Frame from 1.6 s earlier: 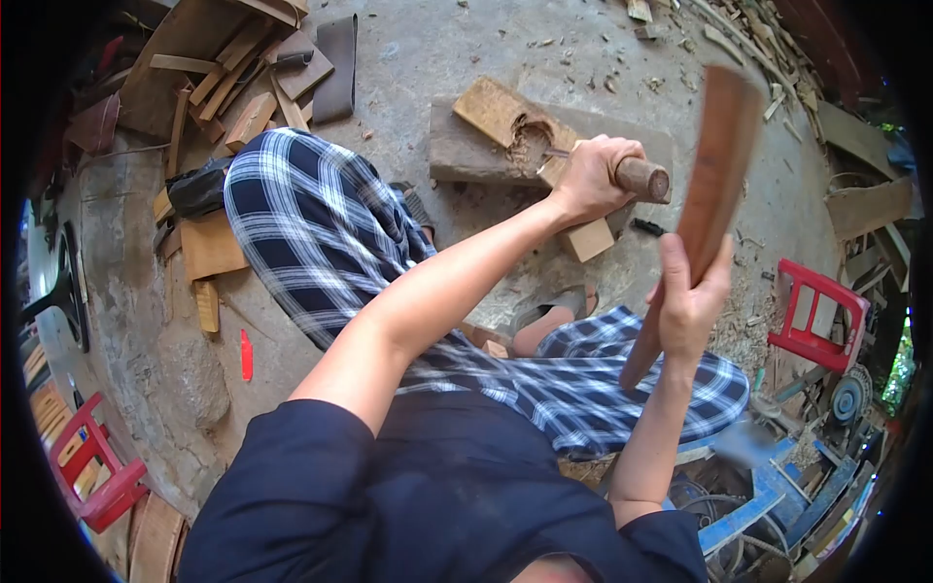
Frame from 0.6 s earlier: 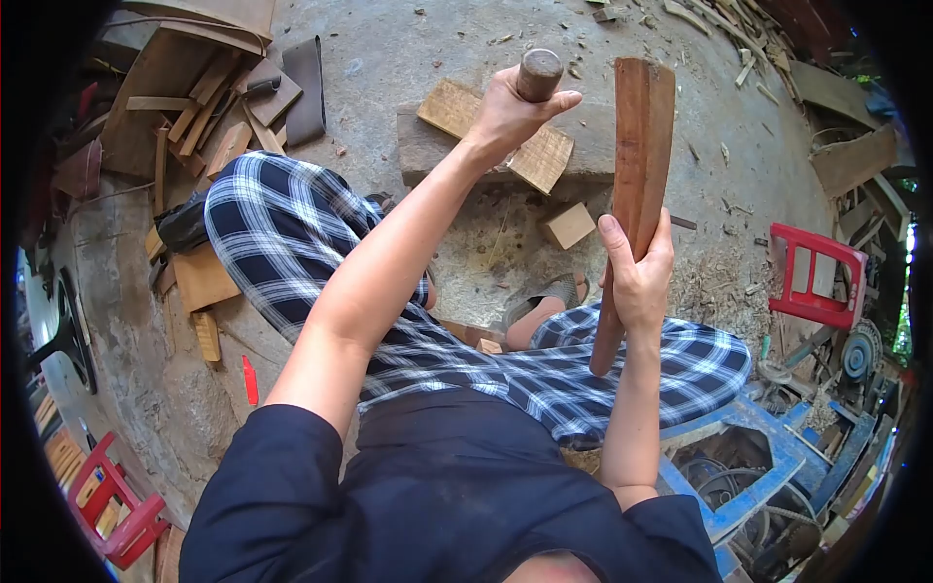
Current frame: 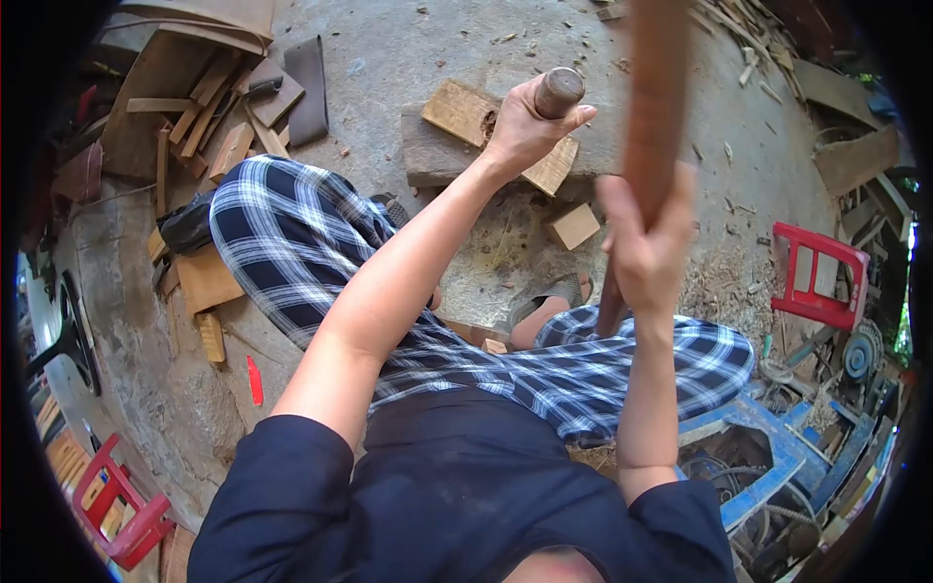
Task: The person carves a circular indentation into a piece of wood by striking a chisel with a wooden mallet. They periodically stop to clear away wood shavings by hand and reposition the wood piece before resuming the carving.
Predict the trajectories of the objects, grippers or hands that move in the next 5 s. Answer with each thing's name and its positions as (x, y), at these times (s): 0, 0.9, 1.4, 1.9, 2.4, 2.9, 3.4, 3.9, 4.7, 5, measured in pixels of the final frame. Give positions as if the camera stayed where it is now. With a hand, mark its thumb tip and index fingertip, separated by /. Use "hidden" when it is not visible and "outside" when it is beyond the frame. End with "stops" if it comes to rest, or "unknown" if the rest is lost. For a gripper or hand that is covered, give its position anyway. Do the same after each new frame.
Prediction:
wooden-handled chisel: (553, 98) (481, 66) (530, 82) (542, 92) (539, 93) (563, 114) (532, 82) (539, 94) (538, 87) (521, 78)
long wooden mallet: (649, 160) (643, 223) (638, 216) (632, 191) (627, 211) (654, 176) (646, 214) (629, 222) (639, 179) (628, 204)
left hand: (593, 115)/(576, 110) (521, 62)/(504, 71) (576, 87)/(555, 98) (580, 106)/(569, 100) (582, 113)/(561, 112) (596, 140)/(589, 119) (569, 95)/(552, 86) (583, 117)/(561, 112) (579, 110)/(566, 96) (564, 93)/(545, 97)
right hand: (603, 178)/(635, 160) (614, 233)/(629, 228) (610, 226)/(625, 219) (595, 206)/(627, 189) (595, 227)/(617, 215) (614, 207)/(644, 189) (612, 227)/(631, 218) (598, 235)/(622, 222) (600, 200)/(631, 180) (596, 215)/(621, 205)

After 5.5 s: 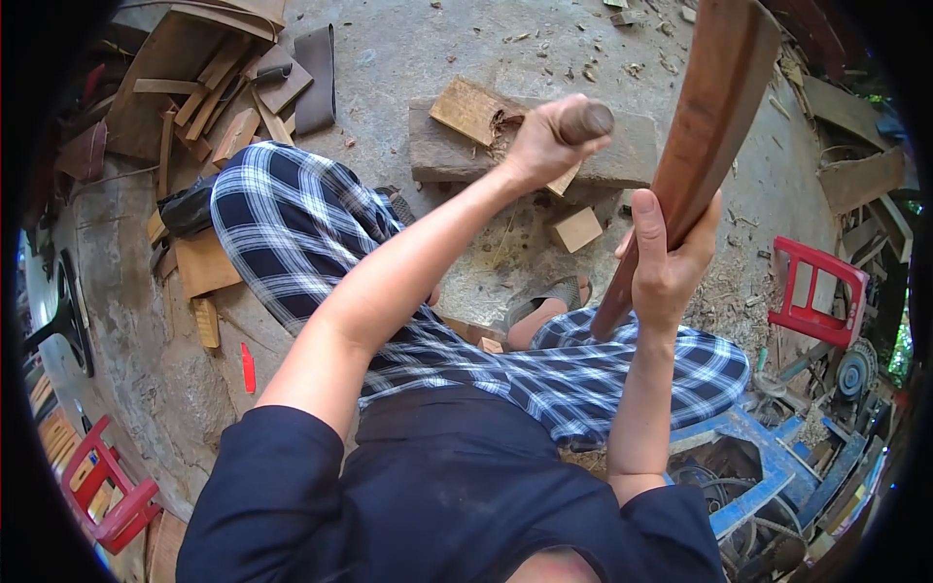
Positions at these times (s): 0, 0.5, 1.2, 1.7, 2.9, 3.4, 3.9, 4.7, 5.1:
wooden-handled chisel: (577, 125) (595, 150) (553, 100) (593, 146) (571, 91) (596, 136) (477, 40) (462, 58) (493, 64)
long wooden mallet: (685, 175) (650, 202) (659, 208) (652, 202) (668, 171) (669, 165) (639, 203) (622, 202) (627, 160)
left hand: (614, 142)/(600, 132) (612, 165)/(607, 147) (590, 120)/(572, 115) (612, 167)/(610, 145) (603, 108)/(593, 95) (605, 140)/(603, 119) (525, 38)/(503, 47) (505, 63)/(465, 46) (529, 77)/(503, 66)
right hand: (641, 191)/(665, 189) (619, 212)/(643, 209) (618, 224)/(635, 221) (616, 219)/(637, 212) (628, 196)/(645, 191) (627, 192)/(657, 183) (605, 225)/(632, 211) (591, 231)/(626, 211) (586, 186)/(615, 165)

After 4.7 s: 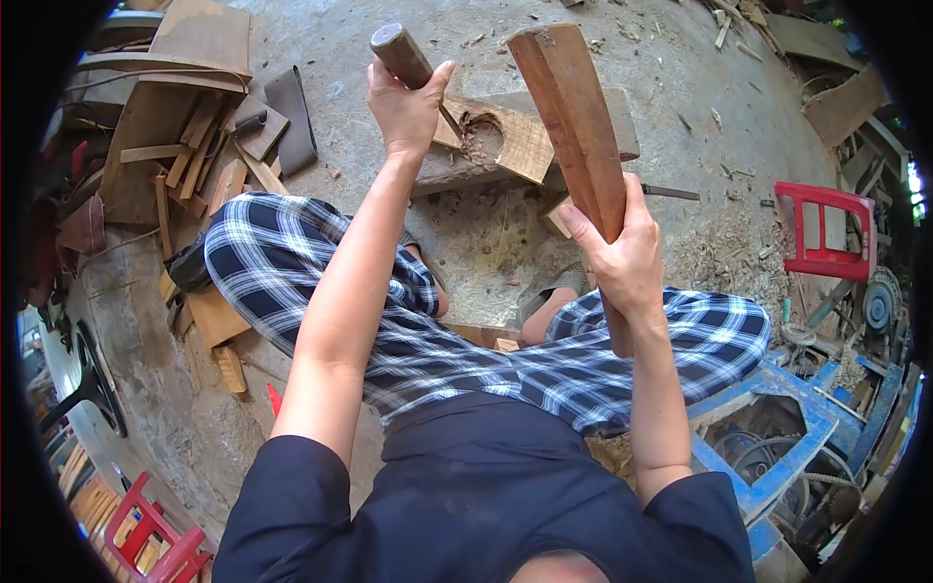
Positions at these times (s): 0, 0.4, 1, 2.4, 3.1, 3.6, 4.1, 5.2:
wooden-handled chisel: (413, 71) (441, 70) (442, 79) (425, 80) (438, 98) (430, 106) hidden (420, 106)
long wooden mallet: (590, 172) (577, 126) (516, 75) (564, 185) (581, 159) (546, 109) (491, 145) (587, 190)
left hand: (453, 66)/(413, 60) (477, 74)/(450, 69) (469, 87)/(446, 84) (474, 92)/(456, 85) (489, 102)/(475, 104) (471, 110)/(466, 96) (468, 114)/(456, 95) (458, 95)/(440, 90)
right hand: (564, 207)/(598, 180) (538, 161)/(570, 136) (462, 105)/(515, 66) (539, 208)/(564, 183) (548, 182)/(577, 138) (494, 155)/(541, 98) (481, 183)/(515, 125) (575, 192)/(577, 183)

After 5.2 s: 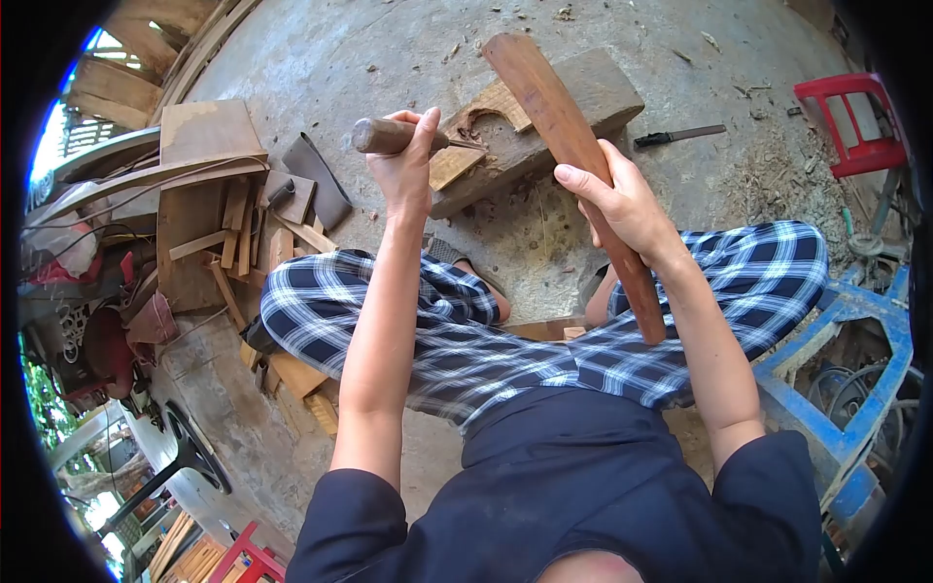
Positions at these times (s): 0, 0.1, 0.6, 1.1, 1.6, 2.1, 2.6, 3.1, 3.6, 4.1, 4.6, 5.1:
wooden-handled chisel: (404, 138) (405, 136) (422, 137) (414, 138) (407, 138) (405, 134) (445, 130) (438, 126) (396, 123) (440, 119) (447, 122) (389, 151)
long wooden mallet: (579, 160) (576, 162) (479, 118) (467, 142) (511, 124) (570, 135) (570, 84) (514, 112) (566, 126) (559, 82) (503, 111) (557, 140)
left hand: (433, 116)/(417, 117) (442, 115)/(426, 118) (465, 123)/(458, 117) (461, 120)/(448, 115) (445, 119)/(434, 121) (433, 110)/(423, 118) (485, 115)/(473, 124) (475, 120)/(468, 120) (430, 102)/(418, 107) (483, 107)/(469, 116) (482, 121)/(471, 122) (385, 121)/(384, 135)
right hand: (559, 168)/(573, 157) (555, 172)/(569, 163) (468, 168)/(495, 95) (476, 172)/(490, 111) (490, 164)/(516, 111) (539, 154)/(567, 125) (511, 118)/(545, 63) (498, 158)/(530, 94) (538, 150)/(566, 116) (492, 121)/(525, 57) (486, 156)/(513, 95) (525, 170)/(558, 127)

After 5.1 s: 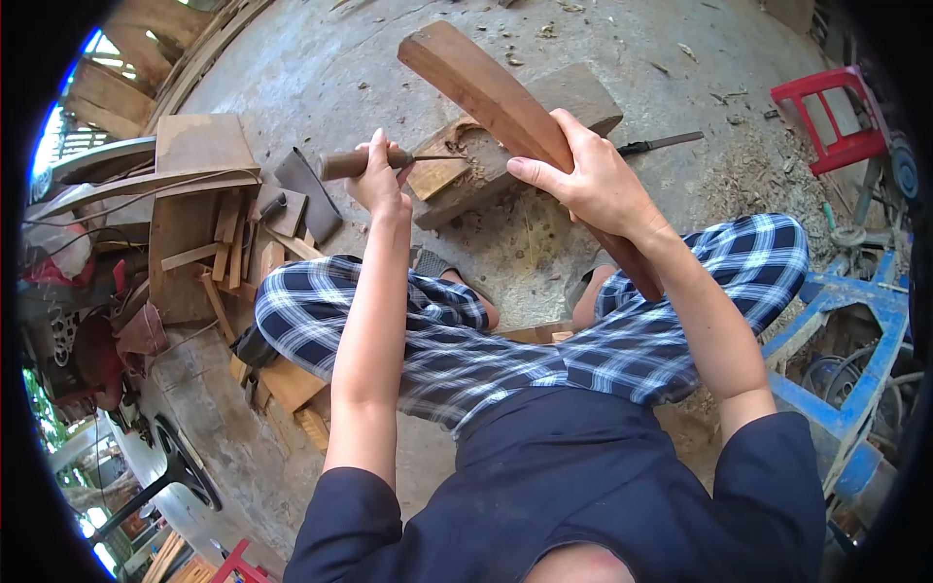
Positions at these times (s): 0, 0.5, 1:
wooden-handled chisel: (382, 159) (404, 129) (424, 148)
long wooden mallet: (539, 141) (527, 129) (472, 129)
left hand: (379, 131)/(378, 144) (438, 114)/(427, 122) (461, 132)/(452, 123)
right hand: (511, 167)/(540, 131) (501, 160)/(531, 125) (466, 154)/(490, 101)

